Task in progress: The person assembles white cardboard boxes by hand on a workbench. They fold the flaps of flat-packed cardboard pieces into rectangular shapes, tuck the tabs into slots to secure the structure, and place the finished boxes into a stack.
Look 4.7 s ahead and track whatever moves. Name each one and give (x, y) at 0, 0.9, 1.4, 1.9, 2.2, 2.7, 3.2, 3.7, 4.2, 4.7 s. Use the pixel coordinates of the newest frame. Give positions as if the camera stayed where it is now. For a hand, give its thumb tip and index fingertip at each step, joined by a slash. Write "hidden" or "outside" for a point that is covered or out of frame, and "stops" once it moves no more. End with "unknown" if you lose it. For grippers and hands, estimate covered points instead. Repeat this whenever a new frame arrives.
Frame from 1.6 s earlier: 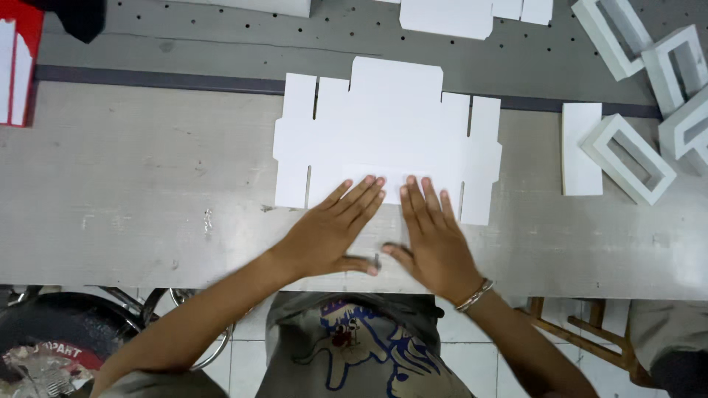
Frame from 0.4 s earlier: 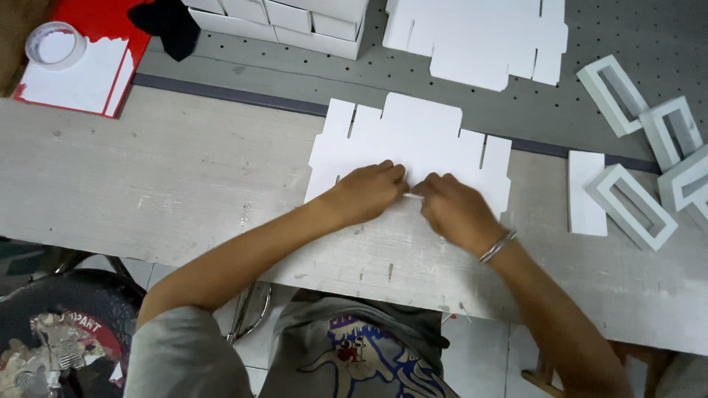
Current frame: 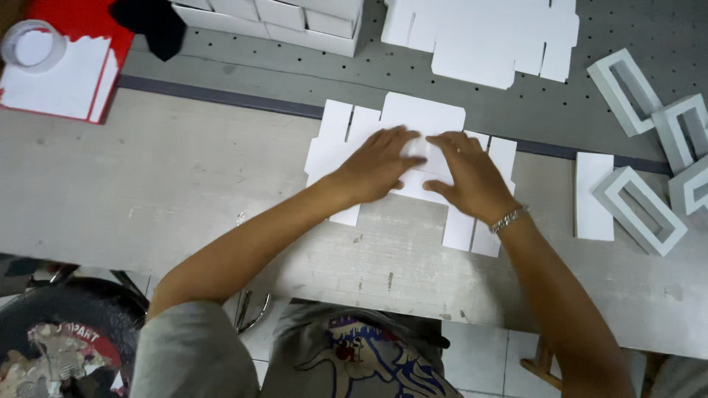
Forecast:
white die-cut cardboard box blank: (412, 175) (414, 175) (404, 254) (425, 176) (421, 149) (393, 197) stops
left hand: (398, 184)/(421, 162) (411, 199)/(419, 163) (392, 268)/(413, 279) (341, 195)/(356, 186) (403, 253)/(417, 167) (347, 251)/(384, 225) (352, 265)/(374, 231) (356, 210)/(360, 177) (372, 257)/(387, 204) (389, 246)/(379, 173)
right hand: (432, 187)/(428, 141) (424, 195)/(419, 153) (455, 183)/(440, 161) (500, 156)/(490, 166) (483, 165)/(465, 161) (441, 318)/(443, 253) (428, 246)/(413, 223) (416, 217)/(433, 197) (401, 243)/(412, 204) (389, 238)/(413, 179)

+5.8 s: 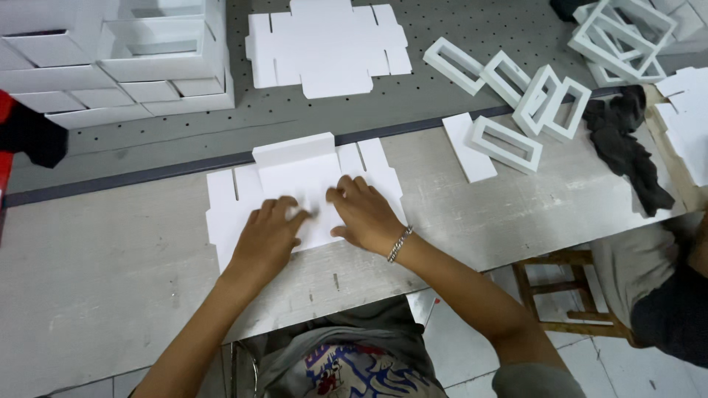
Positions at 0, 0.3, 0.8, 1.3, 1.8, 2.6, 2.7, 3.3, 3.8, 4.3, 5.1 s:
white die-cut cardboard box blank: (305, 206) (304, 202) (302, 199) (302, 200) (302, 197) (300, 211) (305, 230) (339, 179) (342, 209) (336, 205) (330, 205)
left hand: (293, 242)/(304, 223) (328, 289)/(317, 234) (308, 260)/(302, 230) (302, 236)/(299, 223) (295, 208)/(305, 183) (304, 232)/(307, 207) (309, 252)/(313, 241) (329, 270)/(330, 237) (307, 299)/(322, 264) (308, 224)/(294, 185) (344, 286)/(334, 217)
right hand: (337, 232)/(331, 207) (329, 277)/(326, 226) (343, 258)/(336, 220) (337, 226)/(331, 220) (323, 202)/(311, 171) (331, 196)/(343, 130) (348, 194)/(357, 141) (364, 299)/(344, 226) (390, 287)/(355, 252) (368, 220)/(389, 172) (342, 286)/(334, 220)

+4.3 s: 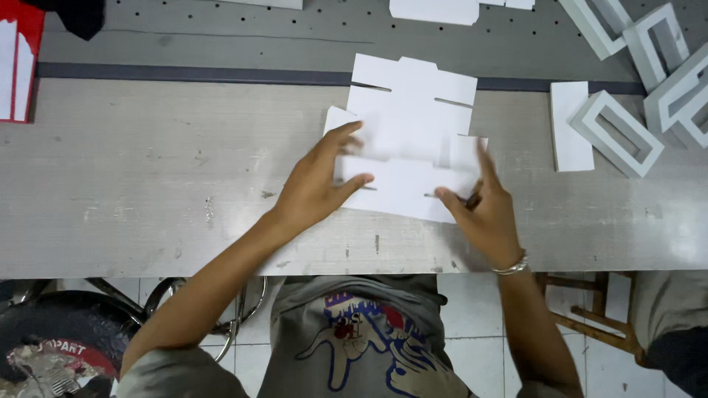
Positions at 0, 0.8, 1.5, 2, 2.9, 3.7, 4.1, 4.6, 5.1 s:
white die-cut cardboard box blank: (405, 166) (396, 163) (394, 160) (397, 157) (395, 163) (392, 157) (386, 163) (414, 159) (413, 161)
left hand: (368, 180)/(364, 131) (391, 256)/(398, 178) (362, 256)/(368, 247) (375, 230)/(388, 218) (383, 224)/(379, 210) (402, 206)/(399, 153) (380, 217)/(389, 212) (360, 204)/(368, 182) (344, 197)/(343, 188)
right hand: (436, 192)/(478, 141) (384, 252)/(395, 180) (424, 261)/(406, 240) (410, 219)/(409, 205) (413, 218)/(404, 212) (395, 185)/(396, 146) (417, 229)/(415, 219) (382, 226)/(367, 203) (373, 198)/(366, 184)

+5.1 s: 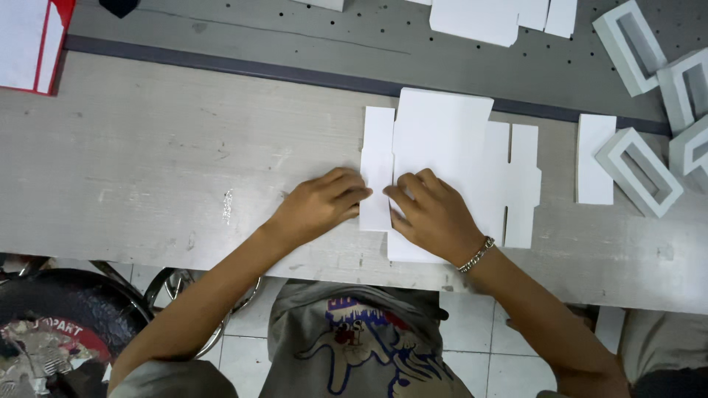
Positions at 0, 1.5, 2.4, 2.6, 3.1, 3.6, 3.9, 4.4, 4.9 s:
white die-cut cardboard box blank: (438, 177) (438, 181) (378, 151) (380, 155) (380, 152) (376, 151) (376, 151) (384, 143) (413, 191)
left hand: (365, 206)/(365, 196) (368, 164)/(361, 120) (433, 330)/(435, 329) (433, 227)/(449, 227) (407, 188)/(416, 174) (399, 207)/(423, 186) (410, 220)/(425, 186) (317, 132)/(293, 86) (363, 272)/(335, 216)
right hand: (393, 210)/(388, 194) (379, 205)/(381, 175) (442, 208)/(424, 197) (439, 213)/(429, 197) (435, 183)/(455, 155) (431, 207)/(434, 180) (410, 224)/(428, 176) (462, 171)/(457, 167) (397, 303)/(371, 246)

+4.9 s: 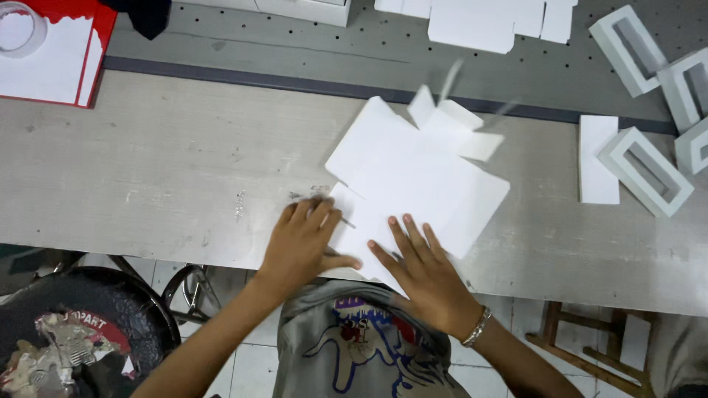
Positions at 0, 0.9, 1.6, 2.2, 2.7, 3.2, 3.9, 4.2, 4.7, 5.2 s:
white die-cut cardboard box blank: (412, 190) (426, 159) (420, 158) (424, 156) (423, 149) (410, 148) (414, 148) (410, 147) (413, 148) (438, 156)
left hand: (363, 268)/(337, 213) (386, 179)/(380, 119) (409, 271)/(423, 189) (383, 223)/(395, 220) (394, 200)/(405, 182) (403, 267)/(410, 208) (398, 186)/(403, 164) (402, 178)/(414, 142) (408, 196)/(417, 183) (370, 184)/(376, 165)
right hand: (398, 301)/(371, 242) (463, 178)/(468, 162) (391, 247)/(420, 176) (441, 243)/(432, 230) (431, 212)/(447, 189) (399, 253)/(410, 204) (425, 183)/(425, 164) (417, 174)/(417, 138) (440, 203)/(427, 179) (387, 213)/(386, 182)

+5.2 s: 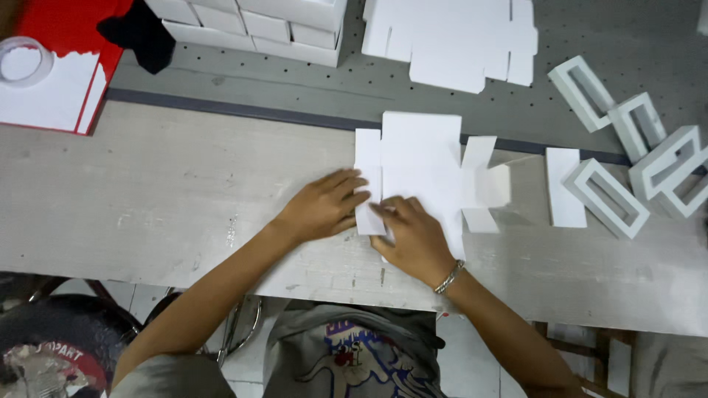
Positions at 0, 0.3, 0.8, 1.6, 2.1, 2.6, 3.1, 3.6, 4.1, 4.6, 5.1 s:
white die-cut cardboard box blank: (421, 185) (417, 181) (419, 181) (408, 184) (370, 163) (372, 205) (375, 208) (374, 210) (372, 205) (360, 221) (352, 209)
left hand: (360, 210)/(365, 193) (354, 208)/(356, 201) (357, 196)/(355, 179) (362, 184)/(343, 142) (364, 225)/(363, 218) (435, 296)/(452, 274) (405, 220)/(423, 204) (396, 225)/(417, 207) (356, 266)/(351, 196) (326, 258)/(330, 248) (284, 274)/(290, 233)
right hand: (376, 238)/(374, 209) (376, 235)/(371, 204) (375, 195)/(386, 191) (373, 203)/(368, 189) (410, 254)/(416, 223) (437, 249)/(423, 238) (431, 220)/(434, 199) (423, 236)/(424, 212) (445, 235)/(480, 194) (418, 243)/(424, 231) (389, 234)/(387, 232)

